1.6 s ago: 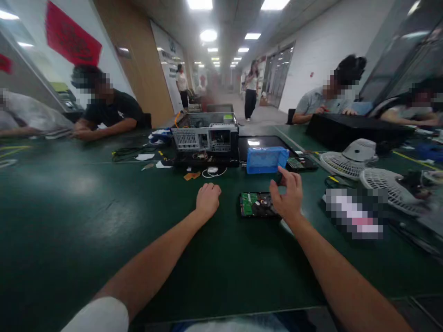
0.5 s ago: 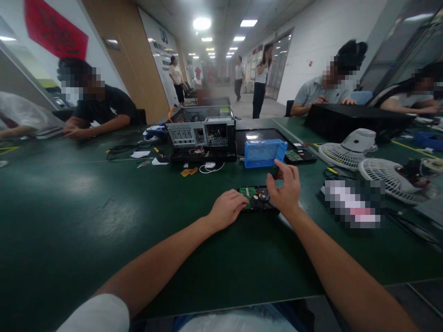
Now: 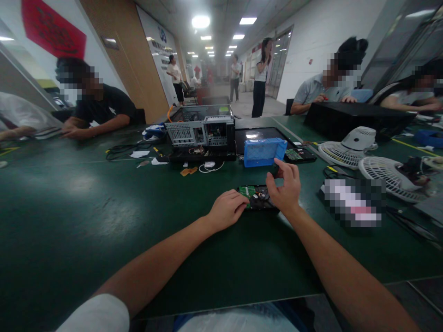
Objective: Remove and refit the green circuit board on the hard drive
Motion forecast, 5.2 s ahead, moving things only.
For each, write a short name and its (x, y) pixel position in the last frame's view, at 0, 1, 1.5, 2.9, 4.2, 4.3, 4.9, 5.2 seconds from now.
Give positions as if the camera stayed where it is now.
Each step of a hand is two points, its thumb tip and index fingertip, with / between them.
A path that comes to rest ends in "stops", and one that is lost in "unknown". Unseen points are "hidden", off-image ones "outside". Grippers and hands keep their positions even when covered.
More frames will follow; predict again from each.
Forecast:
screwdriver with dark green handle: (275, 171) (274, 171) (272, 171) (254, 181) stops
left hand: (244, 206)/(249, 204) (246, 211)/(244, 205) (246, 211)/(245, 204) (246, 211)/(244, 199) (243, 203)/(243, 192) (243, 203)/(242, 191) (243, 204)/(240, 201) (255, 214)/(251, 202)
right hand: (270, 175)/(275, 159) (269, 175)/(274, 160) (268, 175)/(273, 160) (251, 186)/(254, 171) (253, 186)/(253, 172) (252, 185)/(254, 170) stops

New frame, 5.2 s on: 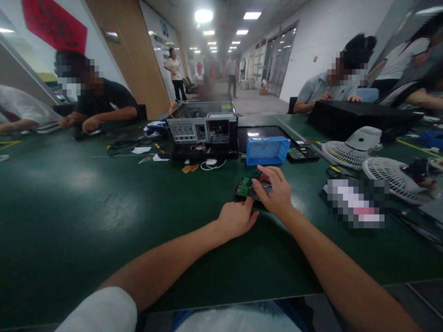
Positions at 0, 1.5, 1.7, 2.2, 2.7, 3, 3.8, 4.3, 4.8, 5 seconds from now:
hard drive with green circuit board: (256, 192) (259, 201) (258, 200) (260, 196) (259, 197) (254, 198) (252, 200) (251, 199) stops
screwdriver with dark green handle: (259, 176) (261, 174) (262, 173) (263, 172) (265, 172) (266, 172) (268, 173) (272, 169) stops
left hand: (257, 213)/(253, 200) (263, 221)/(252, 197) (266, 222)/(251, 192) (251, 212)/(252, 189) (263, 220)/(261, 195) (259, 221)/(258, 199) (260, 221)/(254, 188) (242, 218)/(250, 187) (253, 211)/(256, 196) (250, 210)/(256, 197)
right hand: (257, 181)/(258, 166) (258, 178)/(258, 164) (260, 177)/(259, 163) (262, 176)/(260, 165) (263, 174)/(262, 165) (263, 175)/(262, 162) (263, 174)/(264, 162) (270, 172)/(274, 159) stops

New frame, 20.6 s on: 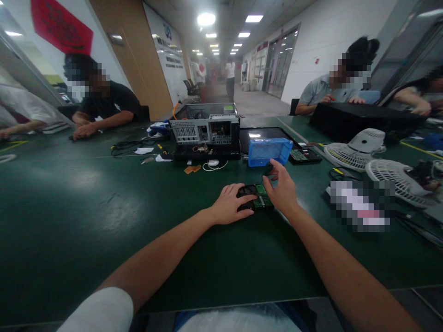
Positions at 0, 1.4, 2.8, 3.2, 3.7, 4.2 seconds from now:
screwdriver with dark green handle: (268, 170) (277, 168) (275, 170) (276, 170) (276, 170) (279, 171)
right hand: (266, 178)/(272, 160) (272, 172)/(281, 163) (271, 173)/(275, 163) (272, 173)/(276, 164) (271, 174)/(275, 162) (273, 173)/(279, 163)

